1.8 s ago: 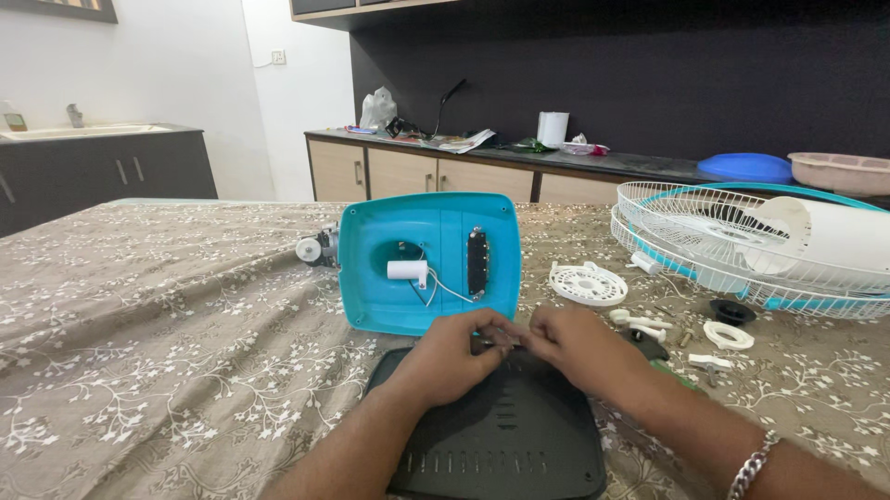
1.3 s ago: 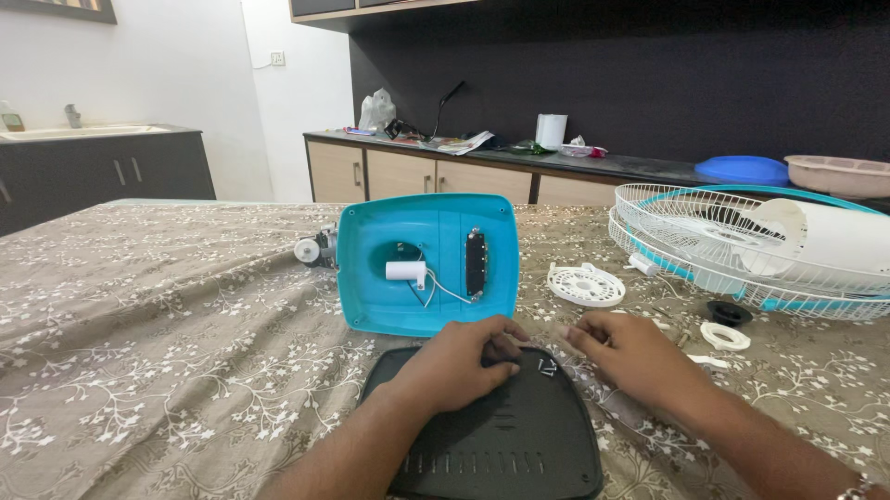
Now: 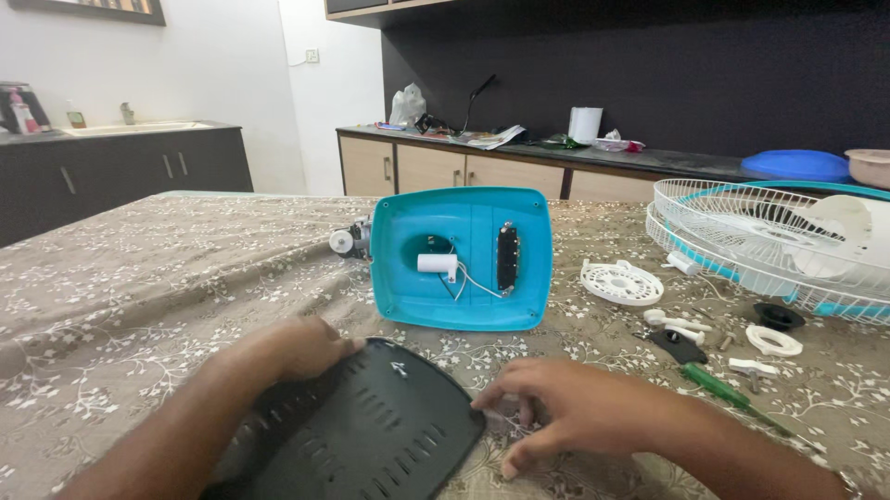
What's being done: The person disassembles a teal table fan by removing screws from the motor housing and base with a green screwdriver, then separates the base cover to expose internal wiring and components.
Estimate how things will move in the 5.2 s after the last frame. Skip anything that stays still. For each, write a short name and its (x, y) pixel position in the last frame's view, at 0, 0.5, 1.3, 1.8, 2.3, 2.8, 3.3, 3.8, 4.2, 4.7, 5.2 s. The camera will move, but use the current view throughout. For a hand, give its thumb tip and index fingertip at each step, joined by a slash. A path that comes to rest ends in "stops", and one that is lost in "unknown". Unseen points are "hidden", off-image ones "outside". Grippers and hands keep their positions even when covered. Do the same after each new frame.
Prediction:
black vented base cover: (355, 428) (206, 413) (222, 395) stops
teal fan base with motor: (462, 258) (462, 258) (466, 267) (482, 275) (486, 284) (484, 284) (484, 278) (481, 278) (482, 277) (489, 276) (488, 272)
green screwdriver: (730, 394) (730, 394) (699, 392) (690, 357) (562, 274) (543, 308) (501, 351) (496, 345) (498, 350) (506, 335) (499, 333)
white cylindrical capacitor: (437, 262) (437, 262) (437, 262) (437, 262) (437, 262) (475, 295) (476, 292) (475, 289) (473, 286) (483, 287) (484, 285)
left hand: (362, 341)/(332, 354) (203, 333)/(181, 355) (384, 235)/(364, 247) (397, 255)/(399, 261) (416, 274)/(374, 242) (479, 326)/(475, 277) (474, 315)/(471, 287) (472, 311)/(467, 292) (472, 312)/(464, 298) (484, 321)/(485, 310) (486, 317)/(486, 309)
right hand: (506, 477)/(481, 412) (507, 416)/(498, 385) (686, 400)/(700, 388) (673, 317)/(660, 331) (583, 269)/(558, 289) (549, 306)/(520, 303) (507, 340)/(476, 340) (492, 320)/(482, 331) (488, 324)/(481, 339) (500, 308)/(491, 324) (477, 378)/(507, 315)

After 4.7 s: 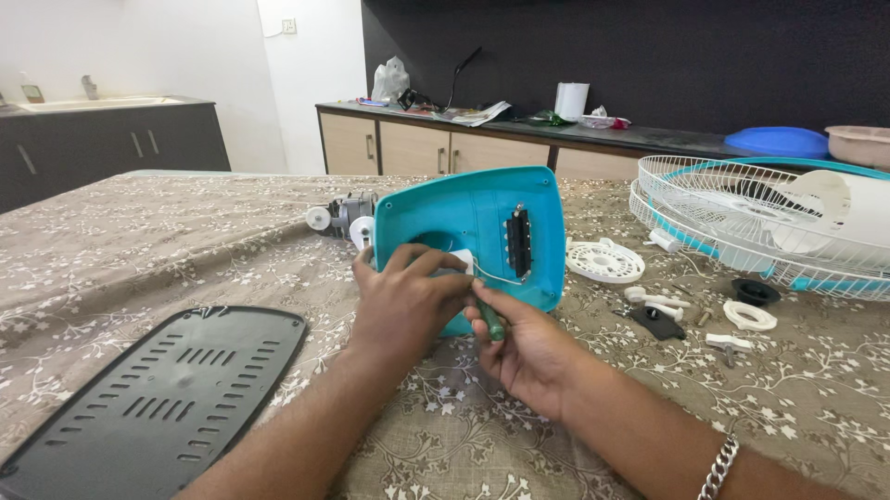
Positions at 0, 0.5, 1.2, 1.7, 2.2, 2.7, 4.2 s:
green screwdriver: (485, 310) (477, 308) (490, 292) (497, 290) (476, 317) (481, 304) (464, 302)
white cylindrical capacitor: (460, 260) (461, 257) (437, 265) stops
left hand: (465, 297)/(466, 285) (467, 292)/(468, 284) (457, 273)/(410, 233) (354, 228)/(368, 228) (350, 228)/(369, 236) stops
right hand: (481, 283)/(472, 299) (459, 354)/(489, 290) (485, 312)/(488, 289) (481, 307)/(486, 284) (464, 329)/(475, 307) (467, 321)/(471, 293) (471, 340)/(454, 316)

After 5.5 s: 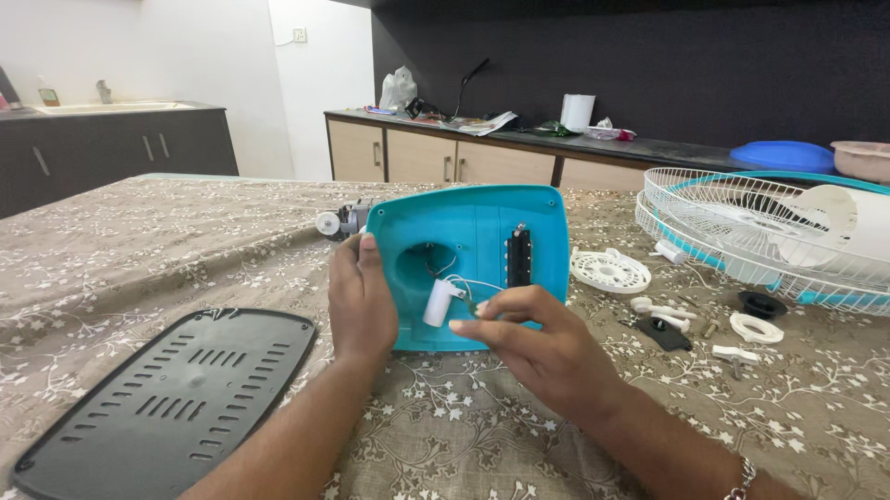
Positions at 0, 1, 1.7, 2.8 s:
green screwdriver: (480, 308) (478, 306) hidden (502, 299)
left hand: (367, 238)/(365, 238) (458, 317)/(452, 272) (457, 309)/(453, 282) (461, 306)/(462, 287)
right hand: (481, 346)/(457, 323) (468, 349)/(461, 317) (478, 346)/(461, 318) (492, 314)/(483, 293)

